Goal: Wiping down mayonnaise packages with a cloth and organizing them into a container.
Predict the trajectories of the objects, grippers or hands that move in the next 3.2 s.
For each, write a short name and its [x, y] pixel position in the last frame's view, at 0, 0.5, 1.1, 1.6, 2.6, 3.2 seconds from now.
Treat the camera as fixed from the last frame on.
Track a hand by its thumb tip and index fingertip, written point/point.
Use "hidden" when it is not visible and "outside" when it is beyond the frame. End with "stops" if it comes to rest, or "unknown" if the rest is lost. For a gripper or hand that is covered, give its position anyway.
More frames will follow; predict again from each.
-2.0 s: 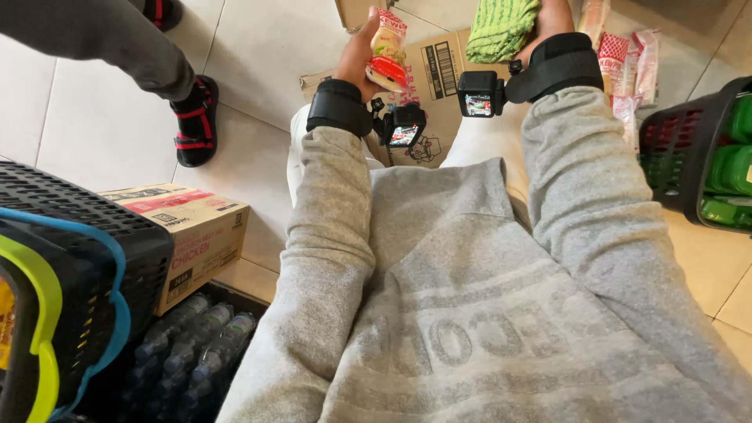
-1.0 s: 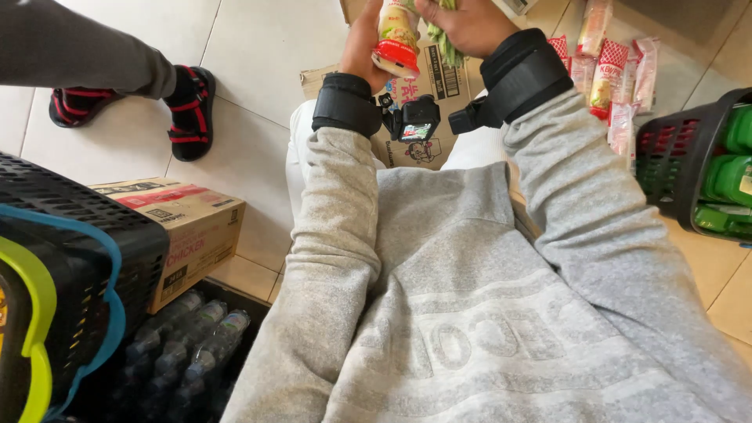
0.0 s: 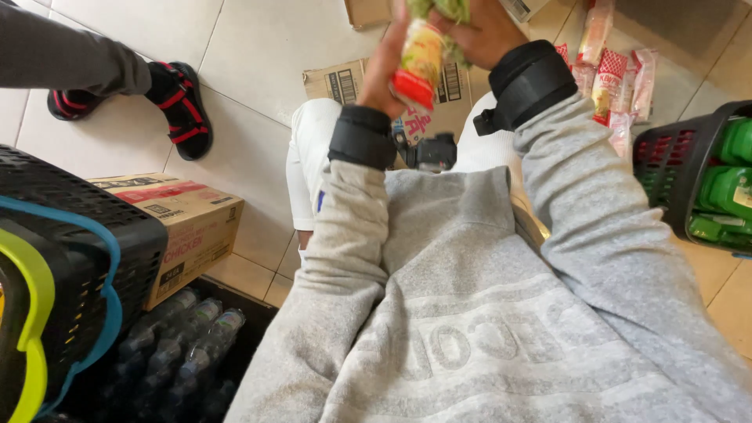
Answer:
green striped cloth: [444, 12] [396, 85] outside [409, 110] [394, 111] [390, 141]
Kewpie mayonnaise package: [421, 56] outside [449, 76] [441, 15] [425, 7] [376, 32]
left hand: [394, 12]/[435, 27] [344, 26]/[431, 16] [455, 100]/[454, 46] [412, 85]/[434, 61] [419, 88]/[439, 46] [327, 48]/outside
right hand: [427, 29]/[423, 6] [405, 132]/[402, 101] outside [419, 147]/[416, 121] [417, 162]/[413, 106] [418, 185]/[386, 155]

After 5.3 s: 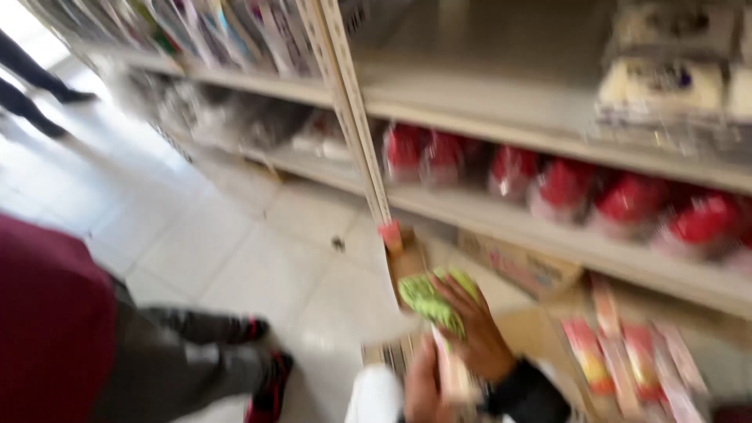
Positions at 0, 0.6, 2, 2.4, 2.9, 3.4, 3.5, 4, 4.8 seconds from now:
green striped cloth: [435, 300] [452, 410] [534, 351] [452, 400] [493, 351] [476, 392] outside [465, 361] [413, 239]
Kewpie mayonnaise package: [456, 364] [455, 321] [455, 404] outside outside [443, 384] [420, 375] [447, 369] [399, 253]
left hand: [425, 346]/[447, 323] [437, 369]/[446, 337] [399, 372]/[465, 381] [427, 377]/[472, 349] [452, 400]/[487, 392] [393, 408]/[450, 355] [366, 410]/[425, 355] [447, 391]/[451, 351] [408, 276]/[405, 257]
right hand: [438, 334]/[425, 300] outside/[470, 420] [547, 388]/[521, 342] outside [485, 371]/[489, 352] outside/[493, 407] outside [468, 396]/[461, 352] [411, 254]/[409, 239]

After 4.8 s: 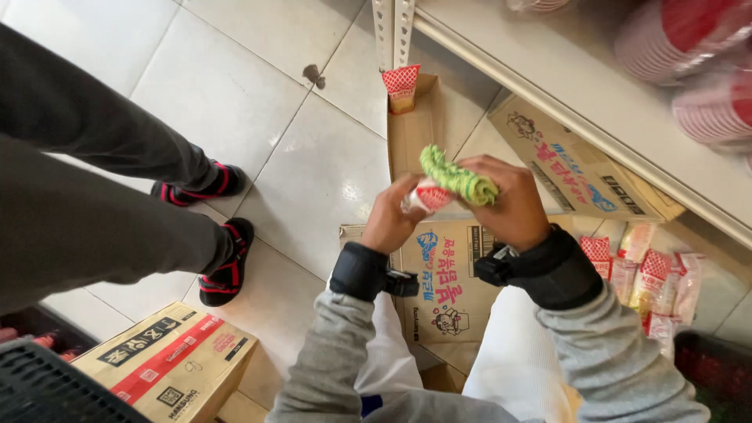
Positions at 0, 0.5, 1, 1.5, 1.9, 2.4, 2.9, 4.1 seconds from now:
green striped cloth: [458, 177] [452, 94] [450, 83] [454, 88] [481, 120] [596, 228] [663, 337] [549, 304]
Kewpie mayonnaise package: [428, 197] [420, 95] [426, 83] [433, 86] [430, 109] stops
Kewpie mayonnaise package: [596, 257] [596, 257] [596, 257] [596, 257] [596, 257] [596, 257] [596, 257] [540, 259]
left hand: [427, 211]/[428, 180] [390, 107]/[376, 83] [392, 125]/[386, 108] [397, 128]/[381, 106] [418, 127]/[403, 115] [548, 214]/[532, 200] [609, 289]/[594, 274] [550, 246]/[543, 222]
right hand: [449, 202]/[451, 174] [441, 97]/[447, 91] [441, 83]/[447, 80] [440, 94]/[452, 83] [473, 121]/[484, 109] [599, 228]/[602, 216] [667, 334]/[665, 323] [563, 300]/[557, 296]

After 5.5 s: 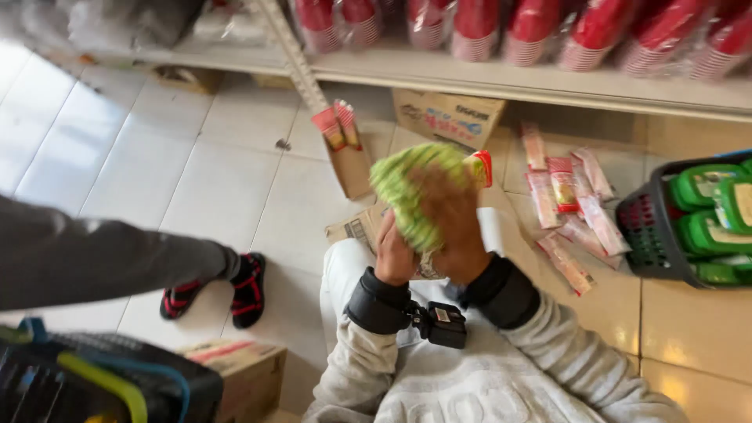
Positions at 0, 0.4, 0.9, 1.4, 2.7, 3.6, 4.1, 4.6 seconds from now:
green striped cloth: [417, 188] [453, 168] [462, 169] [413, 200] [385, 174] [404, 160] [473, 121] [445, 143]
Kewpie mayonnaise package: [468, 174] [416, 204] [414, 178] [424, 146] [401, 227] [413, 227] [401, 213] [424, 212]
left hand: [405, 211]/[413, 198] [367, 198]/[402, 182] [410, 194]/[428, 180] [382, 205]/[424, 185] [347, 216]/[396, 190] [419, 234]/[419, 207] [409, 249]/[400, 222] [430, 253]/[419, 217]
right hand: [425, 205]/[433, 170] [460, 180]/[460, 153] [468, 162]/[464, 166] [420, 242]/[409, 215] [399, 211]/[386, 188] [401, 203]/[393, 174] [463, 140]/[461, 119] [445, 139]/[438, 141]

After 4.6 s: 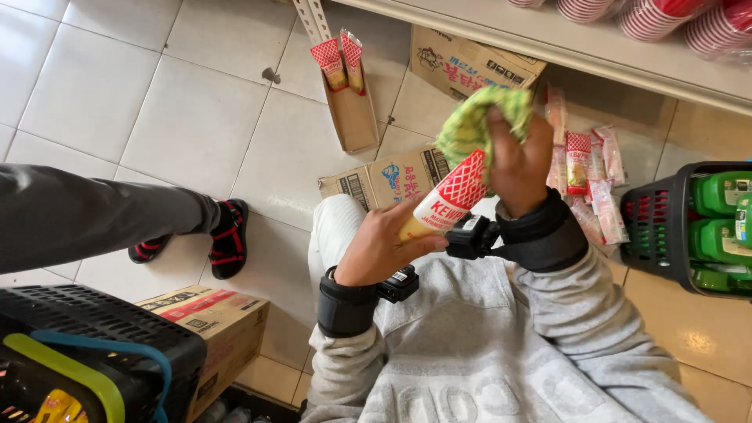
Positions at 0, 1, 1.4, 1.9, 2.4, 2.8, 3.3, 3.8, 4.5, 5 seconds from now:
green striped cloth: [482, 121] [523, 126] [465, 149] [468, 157] [487, 142] [549, 131] [575, 127] [521, 162] [555, 115] [435, 215]
Kewpie mayonnaise package: [444, 200] [450, 214] [437, 207] [440, 217] [447, 216] [439, 216] [421, 209] [444, 213] [490, 199] [479, 152]
left hand: [446, 249]/[437, 203] [440, 253]/[434, 203] [438, 243]/[430, 199] [441, 257]/[432, 205] [447, 258]/[441, 198] [434, 254]/[428, 206] [420, 244]/[412, 209] [437, 253]/[430, 207] [467, 261]/[468, 192] [446, 235]/[447, 191]
right hand: [484, 117]/[473, 115] [546, 104]/[535, 100] [491, 161]/[482, 141] [476, 154]/[474, 134] [500, 124]/[482, 128] [578, 98]/[549, 100] [664, 109]/[593, 87] [523, 186]/[525, 149] [563, 104]/[547, 101] [444, 247]/[437, 232]

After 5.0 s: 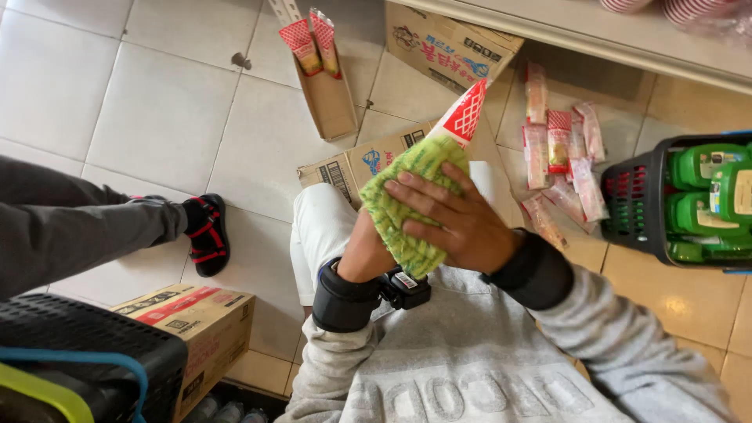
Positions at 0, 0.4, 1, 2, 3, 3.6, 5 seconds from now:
green striped cloth: [411, 202] [477, 129] [405, 215] [391, 226] [389, 93] [489, 153] [374, 150]
Kewpie mayonnaise package: [452, 135] [429, 180] [410, 115] [356, 115] [382, 177] [363, 148] [378, 200]
left hand: [423, 222]/[422, 177] [415, 220]/[409, 170] [298, 182]/[397, 138] [343, 171]/[377, 150] [356, 174]/[396, 170] [342, 167]/[360, 139] [317, 172]/[377, 140]
right hand: [421, 234]/[413, 219] [466, 136]/[481, 109] [416, 256]/[401, 239] [414, 245]/[401, 215] [391, 152]/[367, 98] [498, 192]/[452, 165] [368, 199]/[347, 162]

